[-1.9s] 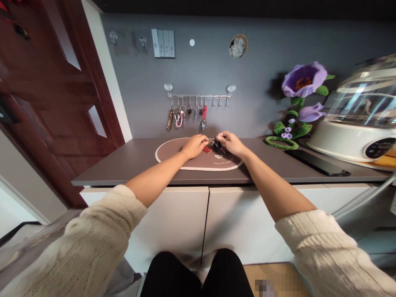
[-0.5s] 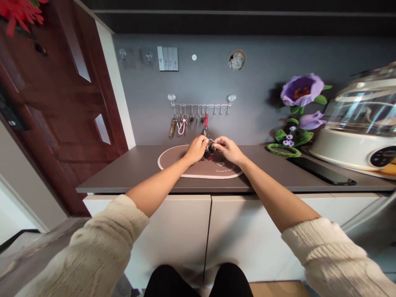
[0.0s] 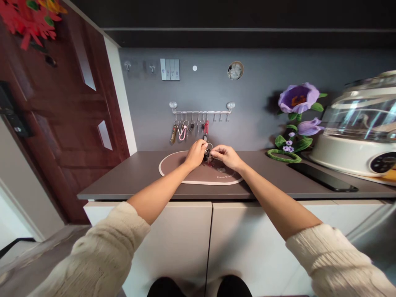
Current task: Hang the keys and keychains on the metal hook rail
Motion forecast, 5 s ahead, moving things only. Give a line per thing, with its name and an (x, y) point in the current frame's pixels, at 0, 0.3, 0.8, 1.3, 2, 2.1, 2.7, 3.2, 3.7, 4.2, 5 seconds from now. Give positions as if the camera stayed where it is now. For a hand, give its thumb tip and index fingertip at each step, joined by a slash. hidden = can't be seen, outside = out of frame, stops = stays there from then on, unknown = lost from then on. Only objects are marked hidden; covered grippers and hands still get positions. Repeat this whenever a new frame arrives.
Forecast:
black keys with brown leather strap: (209, 154) (209, 154) (215, 149) (221, 133) (214, 131) stops
left hand: (206, 144)/(207, 146) (207, 145)/(208, 147) (206, 144)/(208, 146) (204, 146)/(205, 149) (205, 147)/(207, 151) (205, 147)/(206, 151) (204, 147)/(206, 151) (204, 147)/(206, 150) (204, 148)/(206, 151) (205, 150)/(206, 152) (207, 153)/(208, 153)
right hand: (212, 153)/(212, 154) (213, 149)/(214, 150) (219, 142)/(219, 144) (221, 121)/(223, 124) (217, 120)/(218, 121) (218, 121)/(218, 122) (218, 124)/(218, 125) (219, 127)/(218, 127) (222, 142)/(222, 141) (219, 159)/(219, 157) (219, 150)/(218, 152)

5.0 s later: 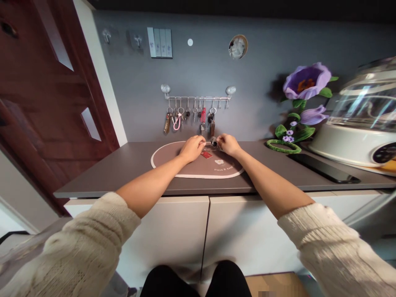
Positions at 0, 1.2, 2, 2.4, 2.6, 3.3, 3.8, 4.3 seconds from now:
black and silver key bunch: (214, 144) (207, 143) (207, 143) (211, 139) (215, 135) (225, 115) (222, 117) (220, 121)
right hand: (217, 141)/(217, 143) (211, 137)/(212, 138) (210, 138)/(210, 139) (214, 135)/(215, 136) (218, 130)/(219, 133) (226, 110)/(228, 111) (222, 109)/(224, 108) (222, 113)/(223, 112)

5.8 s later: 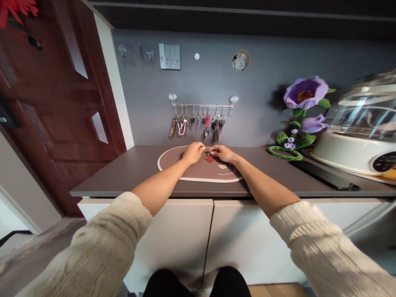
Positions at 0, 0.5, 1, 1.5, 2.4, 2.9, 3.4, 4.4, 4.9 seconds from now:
key with red square tag: (209, 158) (209, 158) (205, 152) (206, 148) (214, 141) (231, 125) stops
left hand: (204, 148)/(205, 149) (205, 149)/(206, 151) (206, 146)/(207, 149) (205, 142)/(205, 144) (206, 146)/(207, 147) (206, 147)/(205, 152) (206, 147)/(206, 152) (205, 146)/(196, 125) (195, 166)/(181, 134)
right hand: (208, 153)/(208, 153) (207, 153)/(209, 154) (207, 146)/(210, 148) (208, 143)/(209, 143) (216, 136)/(218, 139) (232, 122)/(233, 122) (233, 118)/(232, 118) (227, 129)/(228, 126) (213, 161)/(224, 135)

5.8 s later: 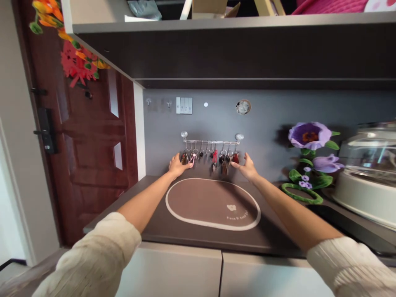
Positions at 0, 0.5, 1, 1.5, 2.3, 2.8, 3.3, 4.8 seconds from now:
keychain with long golden-brown tag: (184, 158) (188, 155) (188, 154) (191, 143) hidden hidden hidden hidden
keychain with pink loop strap: (193, 158) (195, 163) (198, 159) (199, 151) (203, 198) (203, 195) (193, 194) (192, 195)
keychain with red strap: (215, 158) (215, 158) (215, 158) (215, 158) (215, 155) (217, 146) hidden hidden
black keys with brown leather strap: (222, 161) (222, 160) (223, 159) (225, 151) (222, 192) (222, 192) (222, 192) hidden
black and silver key bunch: (228, 161) (228, 157) (230, 155) (230, 146) hidden hidden hidden hidden
key with red square tag: (235, 158) (234, 157) (236, 156) (236, 145) (211, 187) (211, 187) (211, 187) hidden
left hand: (192, 165)/(181, 154) (200, 154)/(192, 155) (197, 150)/(191, 152) (201, 145)/(199, 143) (207, 197)/(210, 186) (208, 201)/(210, 188) (201, 184)/(196, 189) (180, 173)/(181, 194)
right hand: (231, 162)/(243, 152) (223, 156)/(236, 152) (225, 152)/(240, 153) (227, 144)/(235, 141) (205, 157)/(215, 154) (212, 146)/(213, 148) (211, 175)/(211, 172) (230, 176)/(229, 199)

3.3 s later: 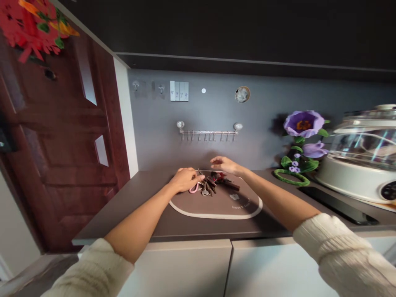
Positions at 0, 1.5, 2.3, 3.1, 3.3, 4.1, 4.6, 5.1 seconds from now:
left hand: (203, 176)/(197, 181) (182, 167)/(184, 189) (201, 186)/(202, 189) (205, 190)/(205, 193) (202, 186)/(202, 188) (198, 176)/(198, 175) (197, 172)/(198, 171) (192, 170)/(194, 170)
right hand: (211, 167)/(210, 163) (235, 167)/(234, 190) (210, 184)/(208, 183) (209, 184)/(209, 183) (210, 183)/(209, 182) (207, 180)/(202, 174) (209, 175)/(204, 173) (206, 179)/(203, 178)

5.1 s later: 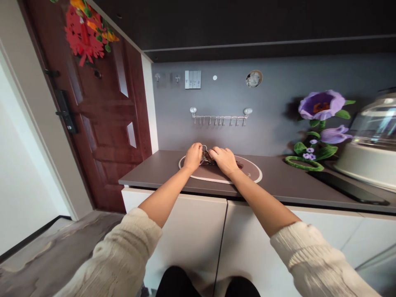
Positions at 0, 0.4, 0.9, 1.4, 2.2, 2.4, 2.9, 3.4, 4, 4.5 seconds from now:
keychain with long golden-brown tag: (205, 155) (207, 155) (208, 155) (209, 149) (194, 135) (192, 134) (193, 137) stops
left hand: (201, 147)/(203, 148) (203, 148)/(205, 148) (205, 149)/(207, 150) (196, 137)/(198, 140) (188, 145)/(189, 148) (188, 144)/(189, 148) (189, 145)/(189, 148) (190, 147)/(191, 149) (199, 153)/(201, 155) (203, 159)/(204, 161)
right hand: (212, 155)/(210, 155) (213, 151)/(211, 151) (212, 150)/(211, 152) (210, 138)/(211, 140) (198, 125)/(198, 125) (197, 124)/(196, 124) (198, 127)/(197, 127) (199, 130)/(199, 129) (209, 150)/(207, 149) (212, 156)/(208, 156)

